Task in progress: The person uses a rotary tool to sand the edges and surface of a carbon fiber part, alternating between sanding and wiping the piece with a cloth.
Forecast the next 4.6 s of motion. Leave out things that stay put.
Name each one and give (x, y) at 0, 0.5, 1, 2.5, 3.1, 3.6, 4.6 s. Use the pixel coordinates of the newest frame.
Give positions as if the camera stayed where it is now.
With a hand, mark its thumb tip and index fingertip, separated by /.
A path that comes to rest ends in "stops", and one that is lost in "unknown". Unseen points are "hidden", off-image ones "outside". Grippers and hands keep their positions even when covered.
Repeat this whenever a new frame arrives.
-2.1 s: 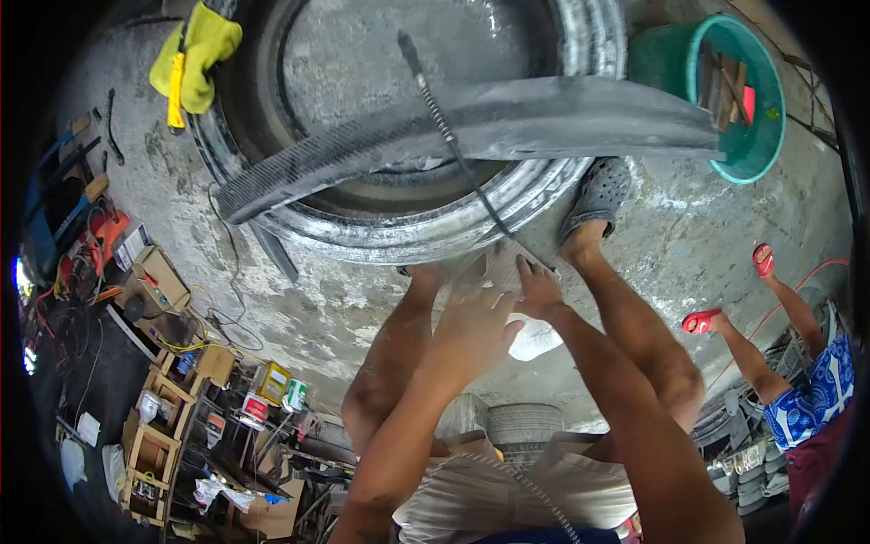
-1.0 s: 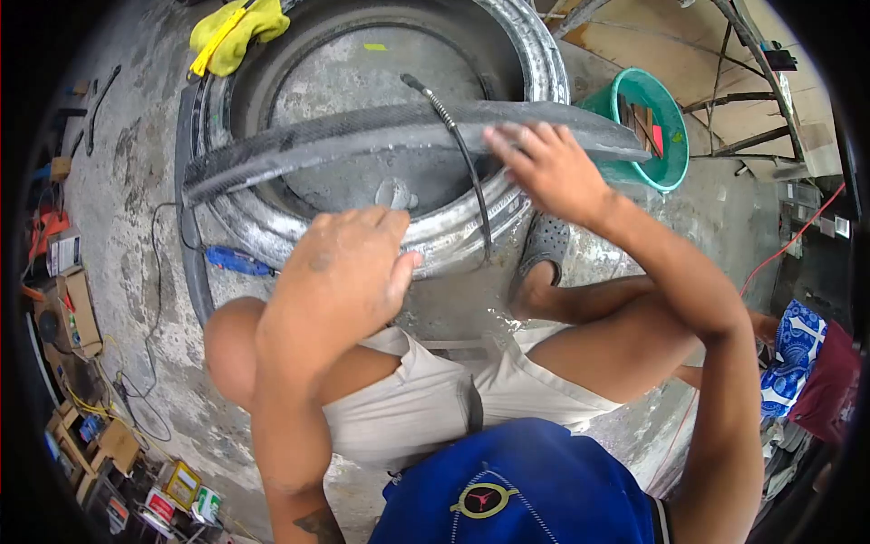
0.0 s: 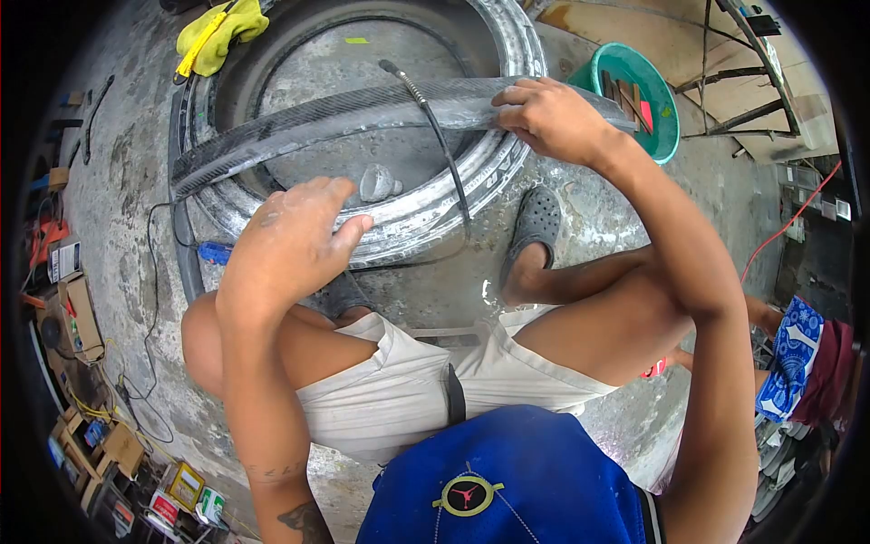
long curved carbon fiber part: (405, 107) (406, 106) (406, 106) (443, 113) (446, 142) (442, 133) (409, 159)
flexible-shaft rotary tool: (390, 68) (390, 68) (390, 73) (634, 77) (581, 95) (518, 87) (525, 80)
left hand: (362, 215)/(345, 194) (371, 221)/(351, 196) (384, 204)/(362, 183) (292, 145)/(296, 106) (404, 182)/(397, 159) (411, 168)/(400, 143) (269, 303)/(251, 293)
right hand: (516, 126)/(499, 115) (482, 96)/(494, 82) (402, 93)/(418, 82) (630, 93)/(613, 86) (563, 111)/(545, 67) (508, 108)/(488, 84) (508, 104)/(494, 88)

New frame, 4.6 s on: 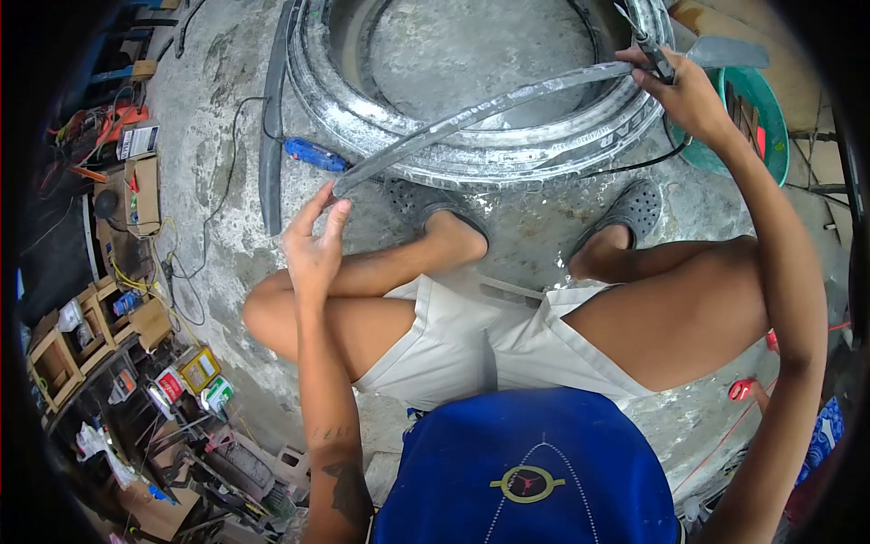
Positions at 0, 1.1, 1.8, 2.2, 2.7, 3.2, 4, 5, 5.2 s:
long curved carbon fiber part: (530, 92) (560, 119) (580, 127) (566, 127) (568, 121) (566, 121) (564, 128) (577, 113) (573, 117)
flexible-shaft rotary tool: (655, 58) (703, 69) (683, 108) (674, 100) (665, 100) (658, 99) (564, 215) (587, 192) (569, 200)
left hand: (345, 195)/(329, 183) (352, 209)/(337, 193) (292, 150)/(299, 155) (295, 156)/(298, 152) (296, 140)/(300, 140) (301, 129)/(303, 134) (295, 122)/(295, 131) (512, 174)/(528, 119) (527, 176)/(531, 119)
right hand: (638, 71)/(627, 52) (674, 86)/(663, 64) (660, 110)/(661, 82) (660, 110)/(655, 87) (667, 116)/(653, 85) (667, 123)/(652, 91) (565, 224)/(569, 198) (583, 194)/(586, 179) (564, 200)/(567, 186)

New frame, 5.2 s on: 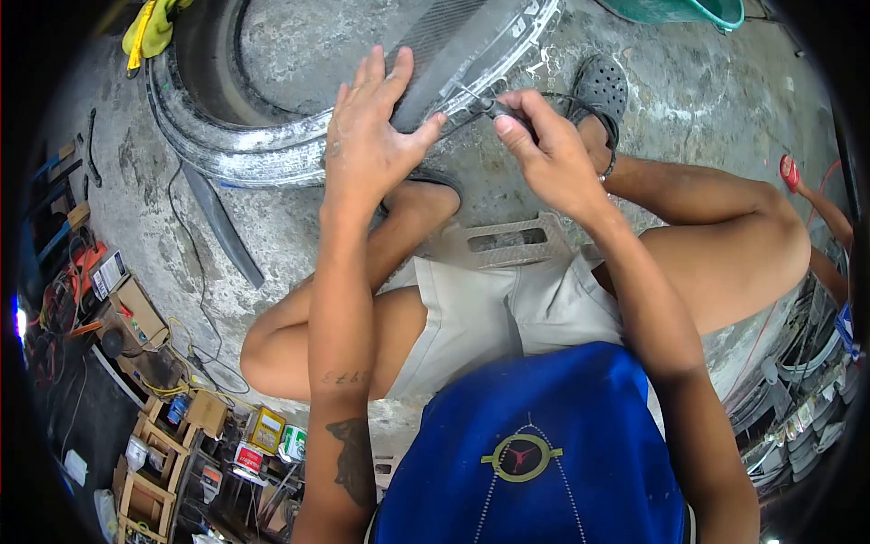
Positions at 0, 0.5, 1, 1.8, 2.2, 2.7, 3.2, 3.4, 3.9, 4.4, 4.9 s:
long curved carbon fiber part: (455, 22) (448, 58) (445, 64) stops
left hand: (441, 113)/(410, 50) (430, 139)/(395, 50) (412, 139)/(397, 50) (416, 134)/(397, 52) (417, 135)/(400, 51) (415, 137)/(398, 53) (418, 138)/(401, 52) (417, 139)/(401, 53) (423, 139)/(404, 49) (416, 134)/(399, 50) (416, 138)/(397, 54)
right hand: (498, 120)/(496, 101) (489, 118)/(477, 91) (478, 120)/(467, 98) (474, 115)/(467, 94) stops

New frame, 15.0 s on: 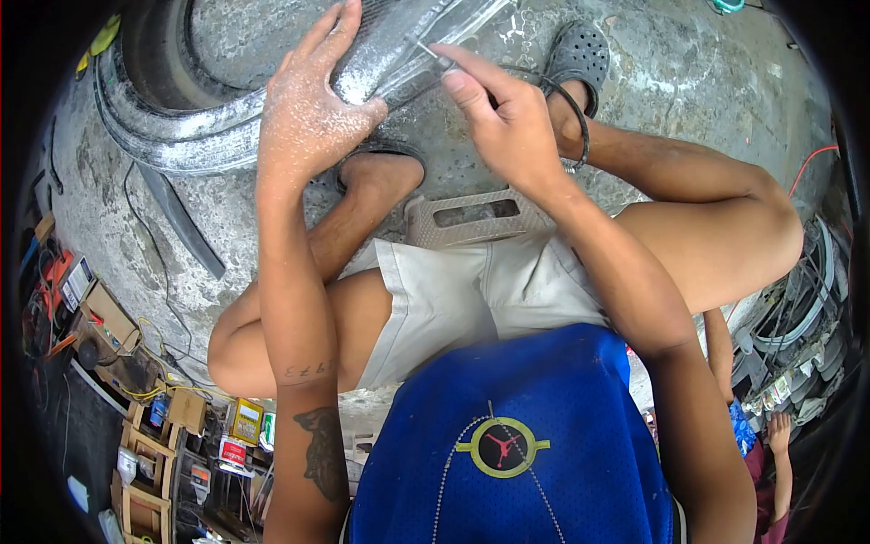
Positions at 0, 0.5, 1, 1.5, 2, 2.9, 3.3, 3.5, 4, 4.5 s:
flexible-shaft rotary tool: (465, 78) (468, 70) (467, 73) (450, 86) (446, 82) (448, 80) (453, 77) (449, 78) (452, 78) (468, 68)
right hand: (444, 74)/(437, 50) (448, 65)/(441, 41) (445, 70)/(438, 46) (430, 87)/(422, 58) (425, 86)/(418, 57) (426, 83)/(418, 51) (433, 79)/(420, 48) (430, 81)/(418, 46) (432, 80)/(422, 44) (440, 69)/(432, 34)

